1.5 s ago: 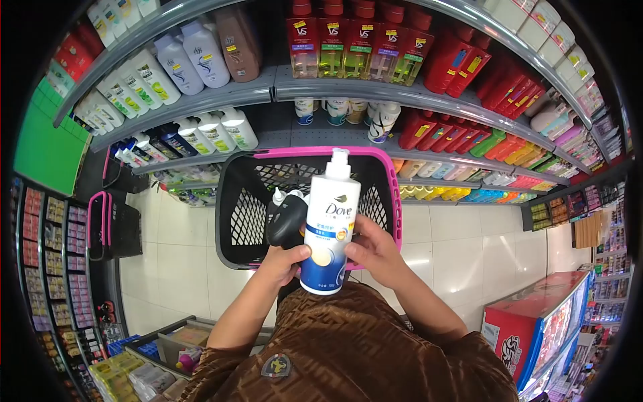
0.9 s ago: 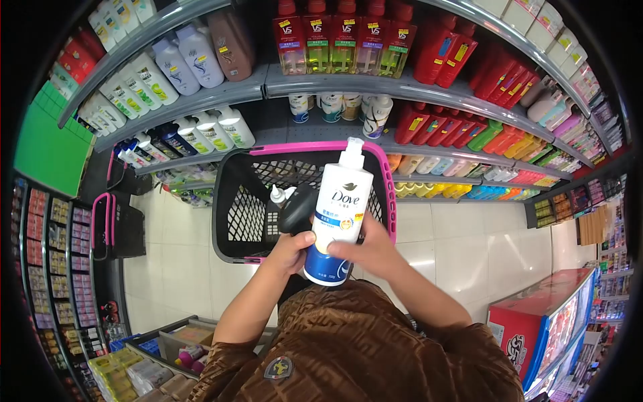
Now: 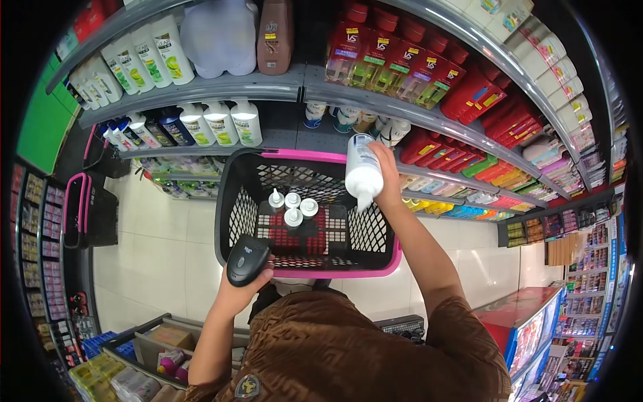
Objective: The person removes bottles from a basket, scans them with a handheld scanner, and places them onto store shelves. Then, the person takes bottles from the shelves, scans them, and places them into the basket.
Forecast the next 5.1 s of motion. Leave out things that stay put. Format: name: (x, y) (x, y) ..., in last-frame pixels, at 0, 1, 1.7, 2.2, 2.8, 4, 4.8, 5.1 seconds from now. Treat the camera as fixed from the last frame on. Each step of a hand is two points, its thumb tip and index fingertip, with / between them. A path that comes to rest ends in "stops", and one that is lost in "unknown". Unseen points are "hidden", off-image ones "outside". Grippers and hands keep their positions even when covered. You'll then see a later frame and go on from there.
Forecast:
white and blue Dove pump bottle with gold circle: (364, 171) (362, 131) (366, 131) (366, 131) (367, 131) stops
black handheld barcode scanner: (247, 260) (247, 252) (268, 222) (423, 229) (448, 250) (425, 247) (391, 226) (371, 204)
left hand: (272, 273)/(268, 256) (273, 264)/(267, 249) (294, 239)/(289, 218) (378, 168)/(364, 153) (374, 139)/(352, 123) (303, 217)/(292, 209) (297, 212)/(287, 203) (258, 155)/(253, 157)
right hand: (360, 173)/(371, 147) (350, 144)/(363, 133) (350, 154)/(360, 151) (402, 257)/(402, 244) (429, 266)/(434, 256) (414, 256)/(415, 247) (372, 246)/(372, 243) (362, 239)/(354, 224)

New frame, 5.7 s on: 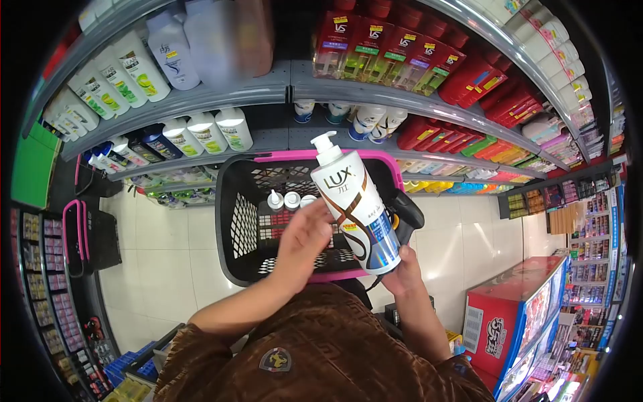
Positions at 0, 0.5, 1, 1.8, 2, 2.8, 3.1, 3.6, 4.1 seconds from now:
black handheld barcode scanner: (406, 214) (431, 218) (452, 239) (440, 270) (446, 253) (406, 257) (409, 265) (424, 265) (432, 262)
white and blue Lux pump bottle: (356, 209) (373, 205) (363, 212) (389, 230) (375, 228) (331, 145) (332, 120) (339, 120) (341, 119)
left hand: (326, 226)/(327, 200) (373, 223)/(372, 198) (353, 218)/(384, 209) (388, 241)/(396, 223) (394, 245)/(384, 223) (322, 146)/(330, 123) (336, 141)/(327, 114) (342, 138)/(331, 116) (349, 134)/(327, 112)
right hand: (404, 245)/(373, 222) (419, 247)/(395, 227) (436, 265)/(434, 243) (446, 294)/(441, 270) (445, 276)/(440, 258) (396, 277)/(399, 260) (396, 282)/(400, 272) (415, 280)/(417, 272) (422, 279)/(424, 272)

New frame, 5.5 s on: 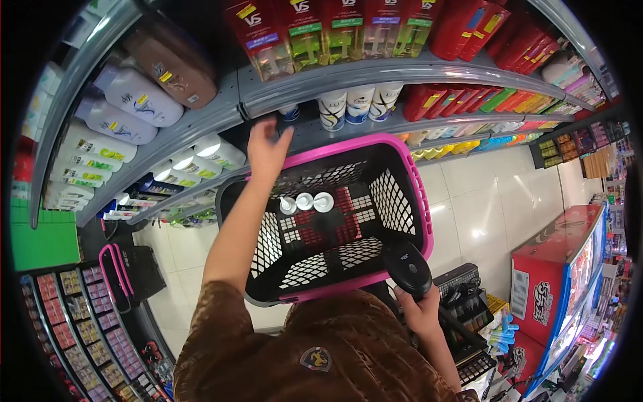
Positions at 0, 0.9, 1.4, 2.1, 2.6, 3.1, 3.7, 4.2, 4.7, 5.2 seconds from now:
black handheld barcode scanner: (407, 268) (414, 271) (405, 266) (400, 281) (416, 252) (448, 264) (486, 303) (407, 324) (409, 286) (377, 277)
white and purple Lux pump bottle: (323, 203) (323, 203) (323, 203) (324, 203) (323, 254) (400, 270) (411, 255) (361, 251) (318, 256) (317, 258)
left hand: (289, 132)/(274, 124) (297, 98)/(289, 89) (308, 208)/(304, 190) (325, 210)/(320, 201) (292, 242)/(291, 220) (338, 194)/(364, 192) (373, 257)/(434, 241) (334, 253)/(377, 239) (305, 270)/(324, 231) (306, 268)/(318, 242)
right hand: (396, 291)/(399, 278) (401, 290)/(406, 278) (395, 287)/(400, 273) (394, 300)/(396, 290) (398, 277)/(399, 260) (434, 307)/(426, 267) (465, 336)/(474, 298) (402, 362)/(416, 314) (365, 320)/(383, 280) (340, 311)/(356, 265)

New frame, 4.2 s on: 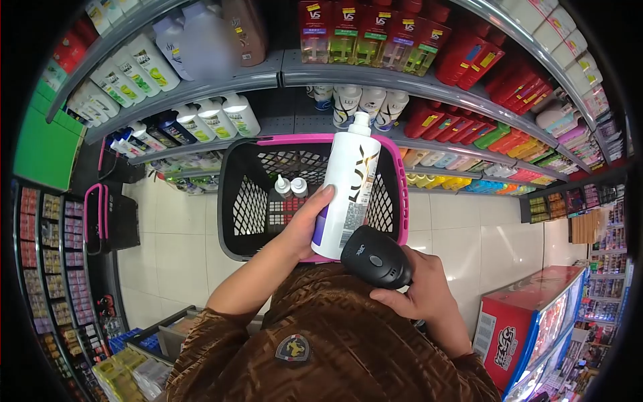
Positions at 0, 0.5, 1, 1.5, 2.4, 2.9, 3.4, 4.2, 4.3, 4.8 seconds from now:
black handheld barcode scanner: (376, 257) (381, 230) (354, 223) (366, 246) (383, 264) (378, 250) (373, 245) (410, 232) (413, 229) (427, 251)
white and purple Lux pump bottle: (346, 193) (304, 186) (302, 195) (306, 131) (323, 107) stops
white and blue Dove pump bottle: (298, 187) (298, 187) (298, 187) (298, 187) (298, 187) (298, 187) (300, 186) (323, 194) (335, 201) (374, 224)
left hand: (325, 183)/(361, 190) (297, 191)/(319, 174) (297, 196)/(311, 187) (294, 138)/(309, 115) (327, 120)/(317, 98) (311, 116)/(305, 104) (294, 190)/(296, 175) (285, 158)/(299, 157) (283, 148)/(305, 150) (388, 227)/(393, 217)
right hand: (367, 298)/(385, 253) (337, 259)/(359, 225) (315, 249)/(338, 214) (347, 254)/(354, 243) (364, 268)/(370, 261) (362, 255)/(366, 248) (359, 253)/(362, 247) (392, 238)/(393, 228) (401, 235)/(396, 223) (399, 270)/(410, 244)

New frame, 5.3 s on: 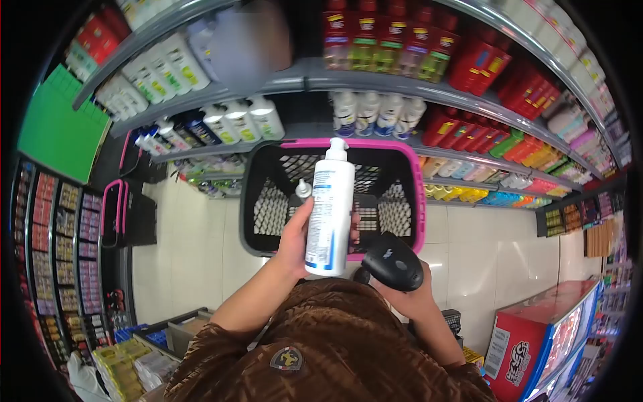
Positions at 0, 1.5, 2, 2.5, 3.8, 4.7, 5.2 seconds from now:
black handheld barcode scanner: (393, 262) (371, 212) (341, 232) (356, 211) (378, 233) (375, 241) (376, 232)
white and blue Dove pump bottle: (330, 213) (322, 208) (289, 185) (294, 180) (310, 114) (319, 107) (324, 103)
left hand: (308, 196)/(349, 199) (314, 196)/(333, 195) (269, 162)/(311, 169) (298, 188)/(301, 166) (314, 127)/(311, 108) (335, 104)/(333, 87) (320, 174)/(322, 164)
right hand: (373, 282)/(382, 254) (344, 233)/(353, 217) (332, 250)/(337, 226) (323, 241)/(339, 210) (356, 241)/(358, 233) (356, 244)/(359, 240) (357, 237)/(359, 230)

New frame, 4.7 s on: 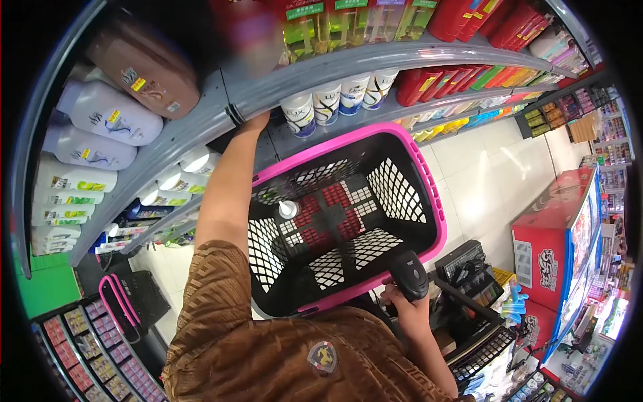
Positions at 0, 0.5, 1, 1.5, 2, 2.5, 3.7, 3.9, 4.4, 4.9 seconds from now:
black handheld barcode scanner: (409, 275) (406, 265) (395, 262) (383, 250) (367, 317) outside (386, 334) (414, 306) (412, 294) (438, 300)
white and gold Lux pump bottle: (288, 210) (292, 212) (297, 214) (311, 273) (292, 285) (233, 359) (314, 333) (349, 317) (344, 313) (372, 312)
left hand: (279, 101)/(267, 81) (303, 202)/(300, 189) (298, 220)/(292, 209) (233, 243)/(238, 250) (259, 286)/(298, 260) (195, 346)/(237, 342) (254, 352)/(295, 312) (323, 353)/(321, 297) (349, 338)/(319, 294) (375, 337)/(342, 287)
right hand: (390, 288)/(390, 280) (387, 280)/(386, 269) (382, 281)/(380, 272) (366, 298)/(359, 252) (353, 337)/(359, 294) outside/(309, 397) (356, 368)/(365, 327) (380, 348)/(389, 298) (393, 343)/(385, 294) (415, 346)/(411, 295)

